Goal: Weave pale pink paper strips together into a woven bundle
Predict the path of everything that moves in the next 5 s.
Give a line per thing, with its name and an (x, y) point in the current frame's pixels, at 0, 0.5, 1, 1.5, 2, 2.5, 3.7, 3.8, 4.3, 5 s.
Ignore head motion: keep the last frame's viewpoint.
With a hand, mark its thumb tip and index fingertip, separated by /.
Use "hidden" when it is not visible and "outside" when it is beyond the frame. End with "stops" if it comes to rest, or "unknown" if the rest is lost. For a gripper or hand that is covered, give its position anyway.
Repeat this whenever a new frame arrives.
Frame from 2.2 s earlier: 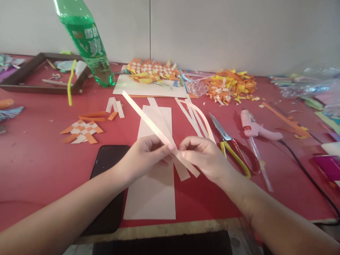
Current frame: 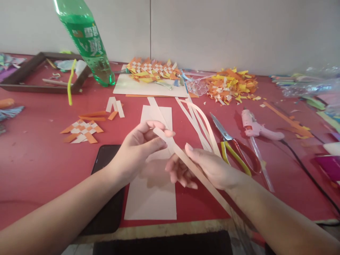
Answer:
pale pink paper strip: (195, 170) (197, 185) (194, 188) (186, 197) (186, 196) (188, 192) (188, 188) (188, 188) (192, 186) (186, 185)
left hand: (165, 138)/(162, 128) (167, 145)/(168, 149) (172, 139)/(171, 145) (179, 152)/(176, 160) (179, 152)/(176, 160) (177, 147)/(175, 155) (177, 144)/(173, 156) (178, 144)/(173, 155) (179, 148)/(173, 159) (177, 145)/(171, 157)
right hand: (183, 144)/(169, 170) (176, 150)/(176, 164) (177, 148)/(179, 154) (178, 151)/(180, 155) (179, 153)/(182, 158) (179, 150)/(183, 156) (180, 147)/(184, 152) (180, 148)/(184, 152) (182, 144)/(185, 150) (182, 145)/(187, 151)

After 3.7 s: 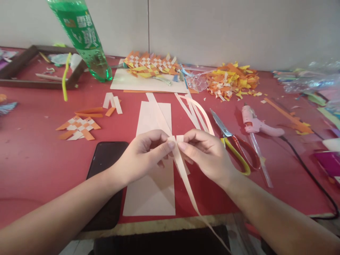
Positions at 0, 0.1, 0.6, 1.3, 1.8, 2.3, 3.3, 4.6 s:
pale pink paper strip: (187, 184) (187, 184) (191, 182) (184, 181) (185, 179) (189, 174) (184, 174) (182, 170)

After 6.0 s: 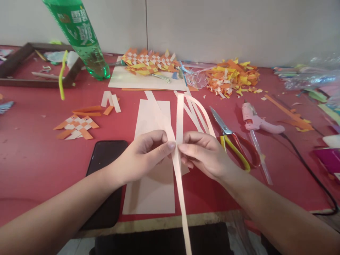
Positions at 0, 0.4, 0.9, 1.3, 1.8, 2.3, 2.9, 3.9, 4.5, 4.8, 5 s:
pale pink paper strip: (177, 166) (179, 160) (177, 158) (175, 157) (179, 161) (181, 159) (180, 154) (179, 154) (180, 152) (177, 152) (176, 148)
left hand: (176, 142)/(172, 154) (175, 140)/(170, 155) (176, 142)/(171, 155) (175, 138)/(168, 152) (179, 146)/(175, 158) (181, 147)/(183, 161) (178, 144)/(177, 156) (181, 151)/(182, 161) (182, 151)/(183, 165) (180, 151)/(179, 161) (178, 145)/(177, 157)
right hand: (179, 145)/(183, 153) (179, 140)/(185, 150) (178, 144)/(183, 155) (178, 141)/(185, 152) (179, 143)/(183, 156) (181, 139)/(186, 152) (182, 138)/(190, 152) (181, 143)/(185, 155) (181, 143)/(188, 154) (181, 148)/(186, 161) (181, 145)/(186, 156)

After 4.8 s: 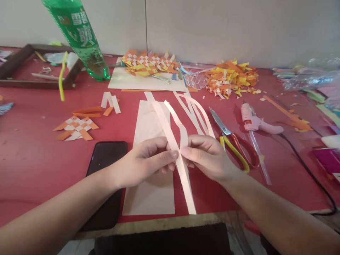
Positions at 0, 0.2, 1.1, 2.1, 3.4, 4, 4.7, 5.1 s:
pale pink paper strip: (177, 152) (175, 149) (174, 143) (173, 138) (183, 127) (172, 133) (209, 130) (210, 134)
left hand: (179, 152)/(179, 161) (177, 146)/(176, 157) (178, 145)/(175, 161) (182, 150)/(178, 160) (174, 140)/(167, 154) (178, 150)/(172, 173) (187, 165)/(178, 188) (176, 143)/(174, 164)
right hand: (180, 149)/(185, 161) (181, 145)/(185, 157) (180, 143)/(187, 155) (179, 147)/(187, 161) (182, 141)/(186, 151) (173, 159)/(179, 152) (203, 79)/(206, 93) (200, 110)/(204, 98)

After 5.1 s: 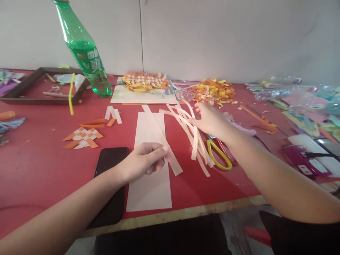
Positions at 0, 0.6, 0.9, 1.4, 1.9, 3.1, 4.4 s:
wide pale pink paper strip: (161, 136) (159, 137) (161, 132) (174, 136) (211, 138) (184, 129) (192, 129)
left hand: (170, 145)/(169, 163) (164, 141)/(159, 151) (165, 142)/(163, 145) (153, 128)/(150, 130) (165, 147)/(165, 141) (162, 144)/(163, 146) (168, 145)/(163, 144)
right hand: (190, 118)/(192, 109) (160, 138)/(156, 134) (164, 134)/(156, 130) (195, 137)/(184, 129) (173, 146)/(171, 139) (179, 148)/(177, 148) (171, 144)/(166, 145)

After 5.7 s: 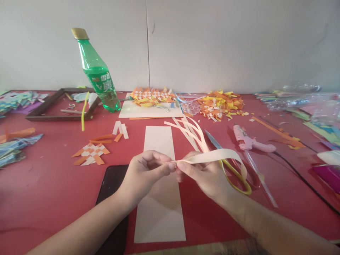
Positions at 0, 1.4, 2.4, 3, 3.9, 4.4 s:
wide pale pink paper strip: (207, 157) (206, 154) (206, 156) (205, 150) (209, 136) (202, 138)
left hand: (176, 164)/(169, 164) (177, 167)/(175, 167) (179, 169)/(178, 173) (176, 164)/(172, 172) (179, 171)/(178, 182) (183, 179)/(184, 189)
right hand: (179, 162)/(179, 172) (179, 166)/(183, 172) (178, 170)/(182, 174) (184, 160)/(187, 164) (184, 159)/(186, 164) (178, 171)/(179, 176)

